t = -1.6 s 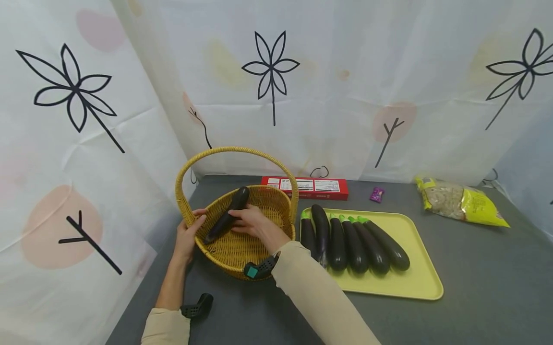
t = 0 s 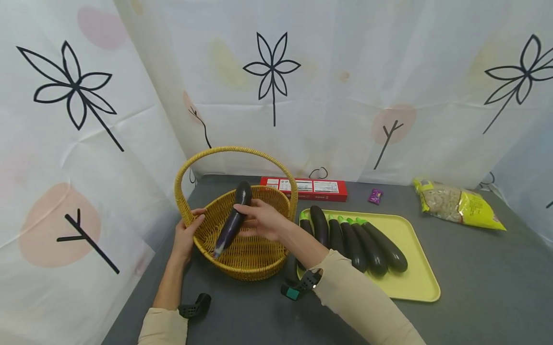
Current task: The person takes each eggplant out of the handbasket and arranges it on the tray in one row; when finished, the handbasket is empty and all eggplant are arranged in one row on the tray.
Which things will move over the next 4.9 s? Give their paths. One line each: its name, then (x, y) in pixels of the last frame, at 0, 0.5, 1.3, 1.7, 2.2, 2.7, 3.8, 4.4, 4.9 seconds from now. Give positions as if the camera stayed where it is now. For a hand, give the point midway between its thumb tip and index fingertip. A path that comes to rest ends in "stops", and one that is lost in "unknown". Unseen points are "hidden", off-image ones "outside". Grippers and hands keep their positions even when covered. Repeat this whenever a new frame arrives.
long dark purple eggplant: (235, 220) (242, 234) (286, 261) (319, 263) (361, 255) (401, 241) (406, 242) (401, 245) (402, 246)
right hand: (238, 205) (245, 216) (285, 237) (320, 243) (363, 236) (405, 225) (405, 230) (398, 235) (400, 232)

